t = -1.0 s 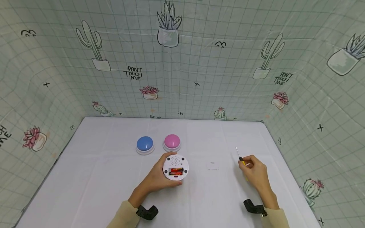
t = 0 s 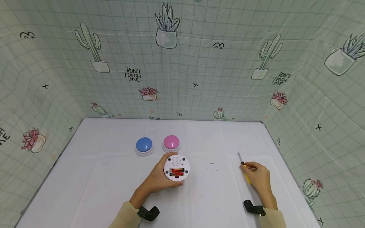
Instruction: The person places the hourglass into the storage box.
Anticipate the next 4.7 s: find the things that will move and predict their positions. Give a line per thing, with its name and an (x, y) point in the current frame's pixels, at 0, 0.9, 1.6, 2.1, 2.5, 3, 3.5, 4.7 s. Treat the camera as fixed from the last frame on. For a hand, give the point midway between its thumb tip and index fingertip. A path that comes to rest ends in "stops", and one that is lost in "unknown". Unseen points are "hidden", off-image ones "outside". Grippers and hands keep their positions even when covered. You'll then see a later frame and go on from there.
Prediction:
round button buzzer with white base: (177, 168) (182, 169) (183, 171) (184, 171) (183, 171) (183, 173) (180, 172) (181, 171)
red and black battery: (178, 170) (183, 171) (185, 173) (186, 173) (186, 174) (188, 171) (203, 155) (210, 150)
red and black battery: (177, 174) (182, 175) (184, 177) (184, 177) (185, 178) (184, 179) (180, 178) (181, 177)
left hand: (182, 167) (187, 167) (189, 169) (190, 169) (190, 170) (189, 171) (185, 170) (185, 169)
right hand: (243, 164) (210, 160) (193, 173) (193, 173) (193, 173) (195, 171) (208, 155) (214, 149)

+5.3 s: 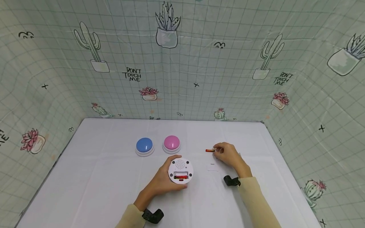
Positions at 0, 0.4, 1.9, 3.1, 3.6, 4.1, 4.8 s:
red and black battery: (181, 177) (182, 176) (183, 176) (200, 162) (207, 156) (209, 154) (210, 154)
right hand: (214, 150) (209, 149) (190, 177) (205, 163) (212, 157) (215, 153) (215, 153)

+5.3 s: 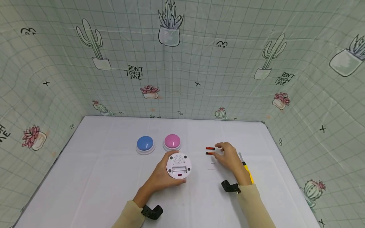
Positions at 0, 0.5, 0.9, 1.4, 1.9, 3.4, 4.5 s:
round button buzzer with white base: (179, 166) (179, 165) (182, 166) (184, 169) (186, 167) (194, 147) (193, 146)
left hand: (183, 165) (184, 165) (186, 166) (188, 168) (188, 166) (194, 145) (171, 142)
right hand: (215, 149) (210, 149) (195, 160) (190, 168) (193, 166) (200, 146) (178, 139)

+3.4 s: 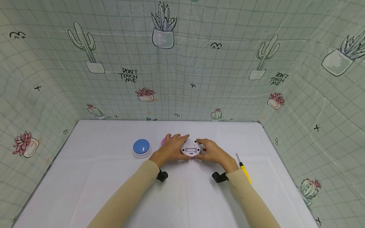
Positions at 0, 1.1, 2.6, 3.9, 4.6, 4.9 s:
pink button buzzer with white base: (168, 143) (168, 145) (170, 143) (185, 162) (180, 164) (178, 164)
white battery cover: hidden hidden hidden (186, 167) (180, 170) (179, 170)
left hand: (191, 146) (167, 144) (168, 141) (183, 164) stops
right hand: (197, 148) (175, 141) (177, 144) (192, 161) (189, 162) (187, 165)

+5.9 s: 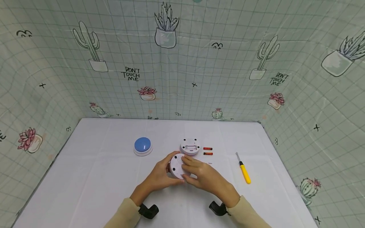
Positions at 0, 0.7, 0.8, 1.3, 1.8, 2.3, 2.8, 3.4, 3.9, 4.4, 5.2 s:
pink button buzzer with white base: (181, 166) (179, 165) (179, 165) (178, 165) (179, 164) (178, 166) (178, 168) (178, 170) (175, 169) stops
white battery cover: (181, 172) (179, 172) (179, 171) (179, 168) (180, 169) (181, 165) (181, 167) (182, 169) (195, 163) (213, 164) (223, 167)
left hand: (185, 165) (182, 164) (182, 164) (182, 164) (182, 163) (181, 164) (181, 166) (180, 167) (178, 168) stops
right hand: (184, 171) (183, 170) (183, 169) (183, 169) (185, 169) (187, 167) (188, 167) (190, 167) (202, 161) (218, 161) (229, 162)

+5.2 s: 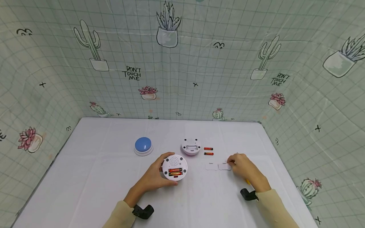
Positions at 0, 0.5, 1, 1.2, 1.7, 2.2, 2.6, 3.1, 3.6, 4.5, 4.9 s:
yellow-handled screwdriver: (248, 181) (248, 181) (248, 181) (248, 181) (248, 181) (248, 181) (248, 181) (248, 170) (242, 160) (204, 171) (201, 171)
right hand: (229, 162) (229, 163) (229, 159) (226, 157) (223, 154) (233, 151) (243, 158) (245, 167) (237, 157) (199, 170) (197, 172)

